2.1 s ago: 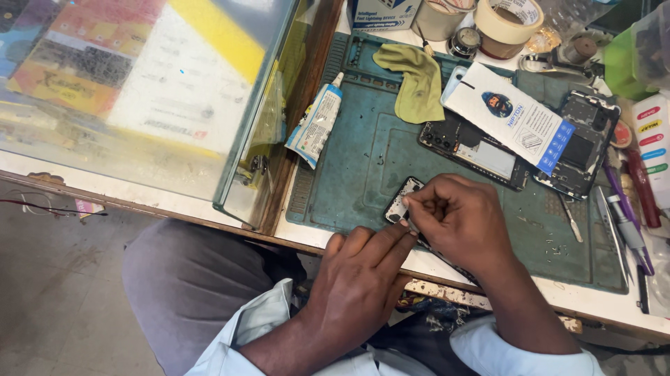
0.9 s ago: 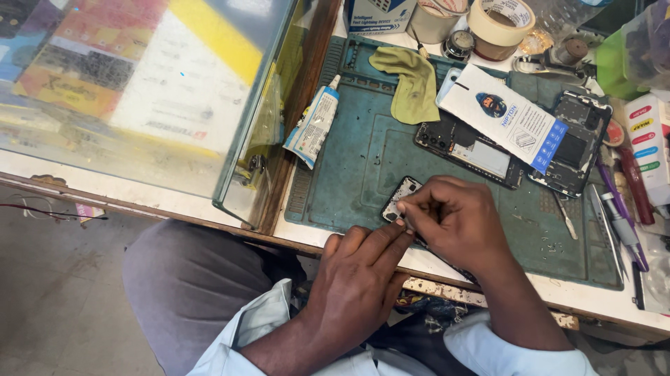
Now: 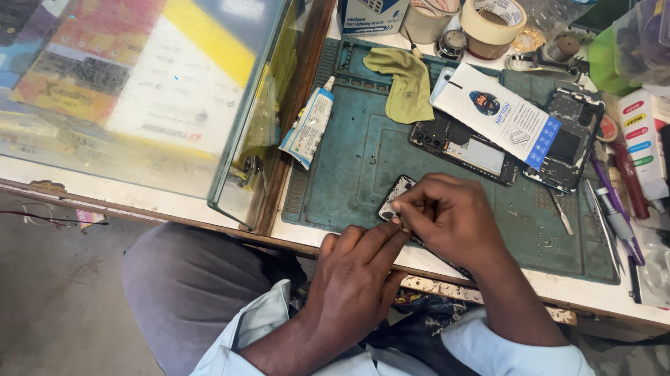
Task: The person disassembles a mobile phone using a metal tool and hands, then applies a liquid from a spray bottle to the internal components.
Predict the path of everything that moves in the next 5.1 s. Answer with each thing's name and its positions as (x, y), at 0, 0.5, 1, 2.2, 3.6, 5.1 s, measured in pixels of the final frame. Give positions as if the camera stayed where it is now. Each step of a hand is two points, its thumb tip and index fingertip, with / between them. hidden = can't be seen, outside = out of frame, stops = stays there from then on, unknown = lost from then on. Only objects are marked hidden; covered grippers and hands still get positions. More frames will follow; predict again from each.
right hand: (396, 205)/(400, 205) (395, 205)/(399, 203) (404, 191)/(412, 191) (410, 187)/(414, 187) (406, 193)/(413, 196) (407, 191)/(414, 193)

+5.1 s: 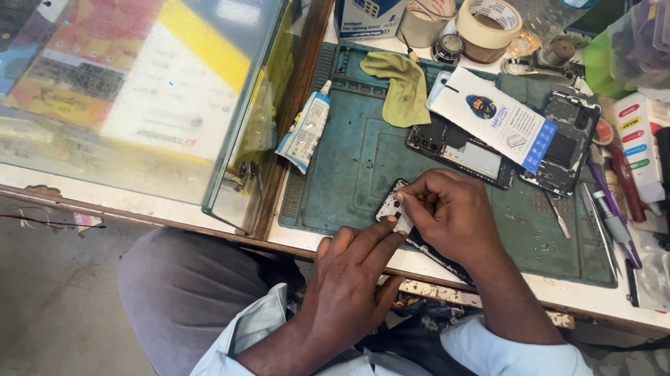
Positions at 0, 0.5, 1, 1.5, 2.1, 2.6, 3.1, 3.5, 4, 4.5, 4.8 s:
small thin metal blade: (403, 217) (405, 214) (402, 221) (401, 220) (408, 194) (408, 200) (398, 208) (390, 216) (384, 219) (386, 220) (388, 216)
left hand: (397, 283)/(400, 234) (399, 283)/(402, 234) (398, 282)/(402, 235) (399, 283)/(401, 234) (400, 192)/(389, 186) (363, 184)/(358, 183) (359, 213)/(355, 201) (379, 230)/(365, 211) (379, 228)/(366, 199) (379, 231)/(364, 211) (380, 231)/(365, 211)
right hand: (403, 196)/(410, 198) (405, 191)/(414, 193) (401, 201)/(408, 203) (400, 202)/(407, 204) (413, 191)/(419, 192) (410, 194)/(418, 197) (400, 205)/(407, 204) (392, 216)/(401, 212) (390, 222)/(398, 216) (391, 222)/(401, 217) (393, 216)/(402, 215)

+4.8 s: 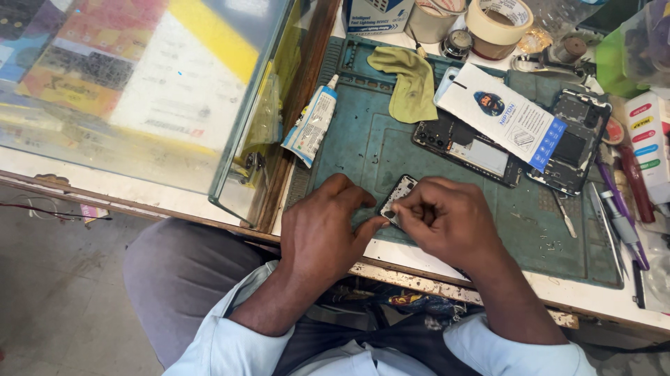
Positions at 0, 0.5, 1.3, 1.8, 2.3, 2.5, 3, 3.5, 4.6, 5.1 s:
small thin metal blade: (392, 211) (393, 207) (394, 204) (407, 193) (400, 196) (404, 190) (406, 186) stops
right hand: (396, 211)/(405, 210) (396, 207)/(408, 207) (397, 204)/(411, 207) (408, 190)/(415, 194) (404, 196)/(411, 196) (407, 188)/(416, 187) (410, 184)/(414, 184) (411, 181)/(418, 182) (408, 186)/(412, 186) (409, 183)/(415, 181)

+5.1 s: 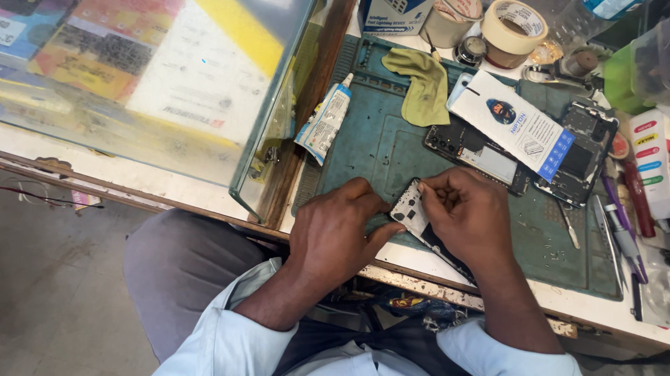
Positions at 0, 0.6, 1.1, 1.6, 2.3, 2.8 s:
black and silver phone frame: (435, 232) (440, 235) (456, 236) (456, 234) (433, 238) (432, 235)
small thin metal blade: (419, 187) (403, 224) (458, 241) (468, 239) (489, 248) (460, 223)
left hand: (399, 232)/(383, 213) (398, 236)/(386, 212) (413, 227)/(403, 208) (452, 201)/(453, 156) (462, 207)/(484, 192) (410, 277)/(385, 192)
right hand: (421, 187)/(427, 186) (404, 225)/(409, 220) (467, 247)/(472, 240) (478, 248)/(478, 240) (500, 256)/(503, 254) (467, 230)/(470, 227)

